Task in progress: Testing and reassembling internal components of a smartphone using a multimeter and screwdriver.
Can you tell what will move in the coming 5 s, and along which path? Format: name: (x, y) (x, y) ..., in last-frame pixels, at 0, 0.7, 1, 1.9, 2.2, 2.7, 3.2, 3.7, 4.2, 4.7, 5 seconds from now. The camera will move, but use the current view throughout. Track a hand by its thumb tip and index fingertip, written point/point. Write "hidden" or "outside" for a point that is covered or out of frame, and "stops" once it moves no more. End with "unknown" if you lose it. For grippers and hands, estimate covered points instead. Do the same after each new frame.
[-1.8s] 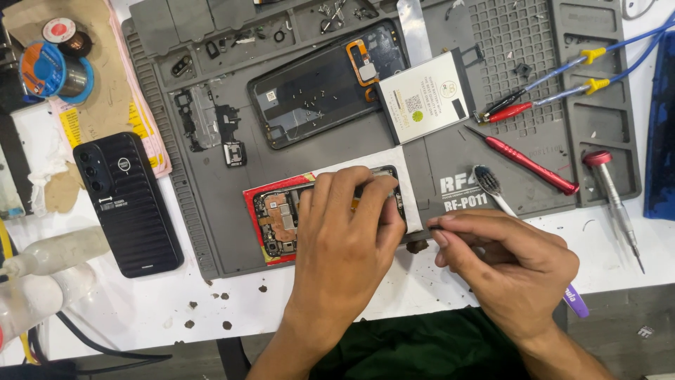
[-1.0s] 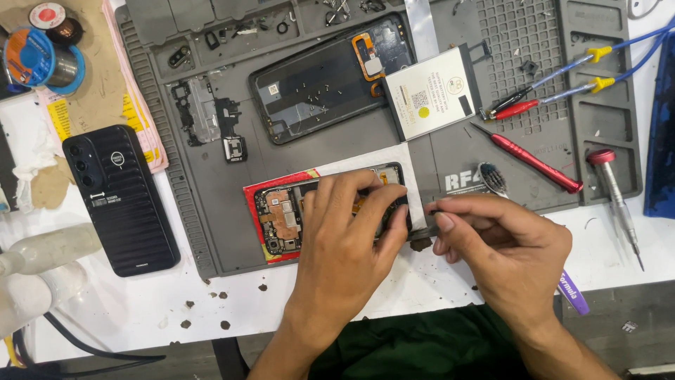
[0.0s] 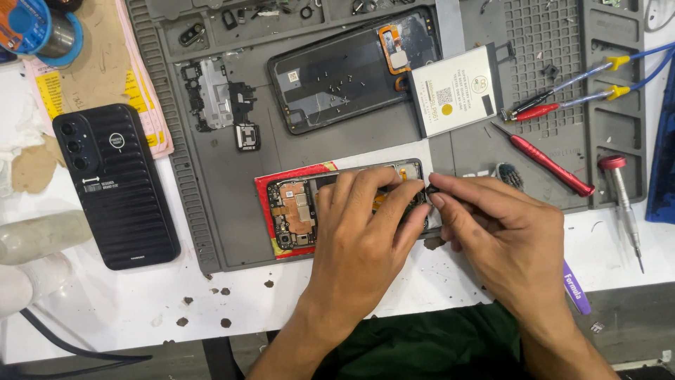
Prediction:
left hand: (425, 199)/(417, 186) (424, 199)/(413, 187) (422, 199)/(413, 188) (417, 201)/(414, 188) (418, 202)/(414, 185) (420, 202)/(416, 184) (418, 203)/(412, 185) (417, 205)/(416, 186) (400, 210)/(413, 192) (421, 238)/(419, 197) (413, 213)/(418, 199)
right hand: (438, 199)/(433, 177) (436, 199)/(429, 178) (434, 203)/(425, 183) (441, 199)/(432, 188) (432, 198)/(429, 188) (429, 201)/(427, 185) (445, 202)/(429, 190) (435, 201)/(441, 184) (440, 206)/(424, 195) (451, 210)/(427, 197) (439, 201)/(432, 190)

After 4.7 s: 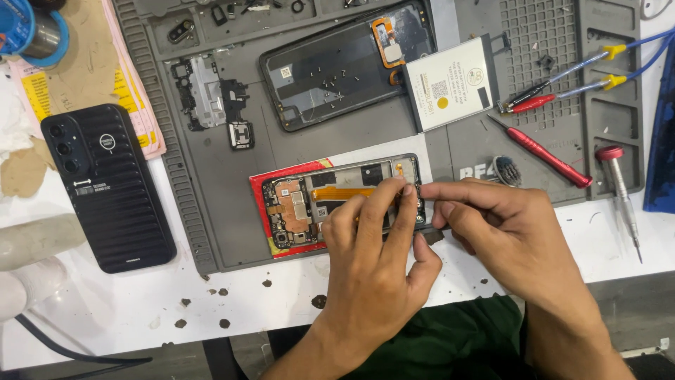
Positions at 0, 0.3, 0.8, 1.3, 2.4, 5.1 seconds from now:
left hand: (416, 235)/(413, 193) (407, 209)/(412, 195) (399, 221)/(409, 199) (403, 224)/(409, 199) (422, 234)/(417, 185) (250, 143)/(220, 126)
right hand: (445, 205)/(421, 192) (433, 197)/(426, 186) (425, 184)/(427, 190) (424, 186)/(431, 195) (467, 220)/(483, 232) (498, 273)/(508, 257)

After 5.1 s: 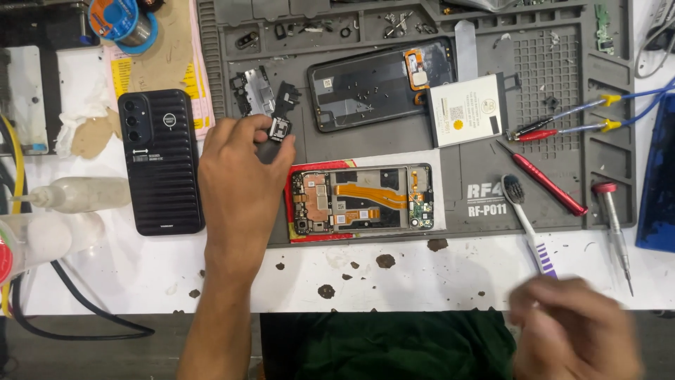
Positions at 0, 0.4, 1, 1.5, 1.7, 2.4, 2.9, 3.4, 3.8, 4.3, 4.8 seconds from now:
black loudspeaker module with silver plate: (283, 113) (280, 130) (447, 196) (423, 196) (422, 196) (424, 191) (426, 193) (423, 194) (425, 190) (430, 199) (430, 199)
left hand: (289, 139)/(268, 120) (274, 160)/(255, 143) (386, 206)/(401, 190) (401, 224)/(409, 198) (403, 224)/(411, 197) (402, 226)/(418, 200) (411, 256)/(424, 228) (411, 239)/(424, 229) (432, 237)/(434, 204) (440, 235)/(434, 187) (439, 231)/(438, 181)
right hand: (494, 283)/(505, 269) (489, 256)/(500, 243) (466, 220)/(461, 208) (426, 229)/(425, 206) (423, 231)/(424, 208) (432, 225)/(429, 206) (460, 207)/(449, 183) (430, 214)/(428, 166) (457, 210)/(450, 163) (517, 220)/(530, 209) (493, 225)/(497, 206)

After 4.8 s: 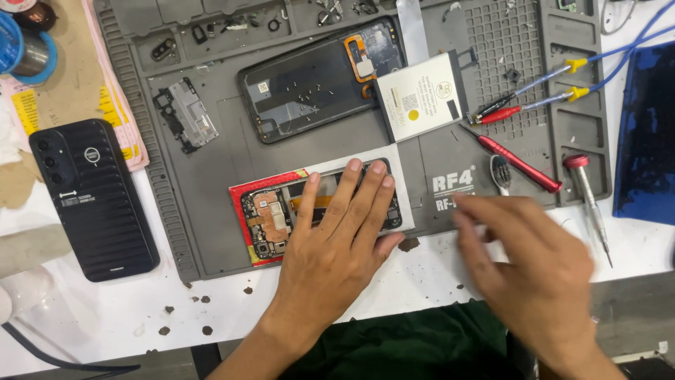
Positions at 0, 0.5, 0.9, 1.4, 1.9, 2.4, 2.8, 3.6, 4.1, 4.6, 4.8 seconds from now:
silver screwdriver with red cap: (592, 207) (592, 207) (592, 207) (592, 207) (592, 207) (643, 269) (495, 177) (440, 149) (410, 162) (383, 32) (336, 53)
white and purple toothbrush: (504, 191) (504, 191) (504, 191) (537, 222) (590, 281) stops
left hand: (401, 228)/(390, 178) (389, 224)/(384, 182) (378, 216)/(379, 184) (386, 224)/(376, 179) (378, 220)/(374, 181) (378, 220)/(382, 177) (379, 218)/(378, 179) (380, 217)/(377, 177) (384, 220)/(383, 172) stops
right hand: (455, 216)/(455, 196) (413, 239)/(395, 195) (531, 174)/(533, 170) (546, 216)/(552, 207) (594, 237)/(604, 220) (612, 264)/(611, 252) (448, 174)/(445, 166) (432, 179)/(435, 188) (409, 186)/(403, 183) (365, 56)/outside (344, 59)/outside

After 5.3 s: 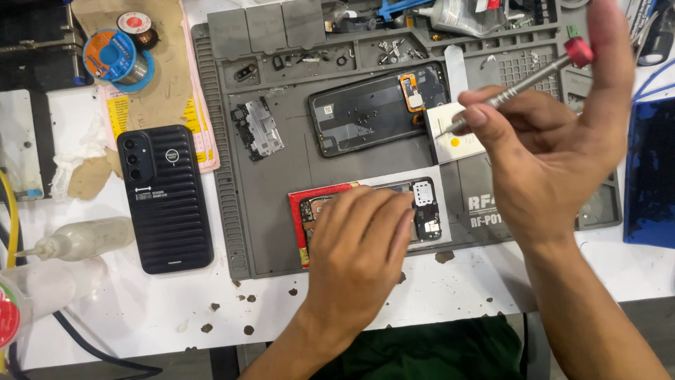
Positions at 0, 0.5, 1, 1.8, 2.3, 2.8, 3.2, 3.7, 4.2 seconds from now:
silver screwdriver with red cap: (514, 91) (544, 147) (599, 154) (595, 184) (569, 192) (504, 165) (503, 162) (543, 159) (568, 178)
left hand: (408, 208)/(409, 195) (440, 202)/(437, 194) (455, 197)/(450, 195) (448, 195)/(443, 195) (451, 193)/(442, 192) (470, 257)/(442, 206) (460, 252)/(440, 205) (443, 210)/(439, 197) (445, 201)/(442, 204)
right hand: (467, 97)/(600, 19) (493, 155)/(587, 86) (506, 172)/(641, 116) (492, 203)/(628, 171) (476, 203)/(594, 183) (458, 178)/(515, 151) (460, 175)/(527, 135) (494, 162)/(602, 98) (491, 196)/(609, 150)

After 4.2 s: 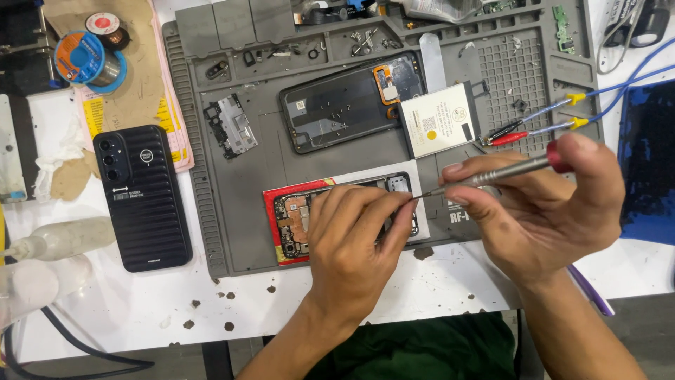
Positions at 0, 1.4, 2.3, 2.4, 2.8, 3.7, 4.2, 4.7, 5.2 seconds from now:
silver screwdriver with red cap: (491, 176) (438, 157) (440, 167) (441, 168) (433, 174) (434, 175) (434, 172) (434, 173) (422, 175)
left hand: (409, 197)/(404, 200) (431, 230)/(408, 203) (425, 230)/(409, 203) stops
right hand: (453, 191)/(560, 142) (416, 169)/(463, 136) (416, 176)/(462, 156) (416, 176)/(462, 158) (409, 181)/(449, 165) (411, 182)/(452, 170) (411, 180)/(452, 167) (414, 181)/(450, 166) (407, 184)/(429, 176)

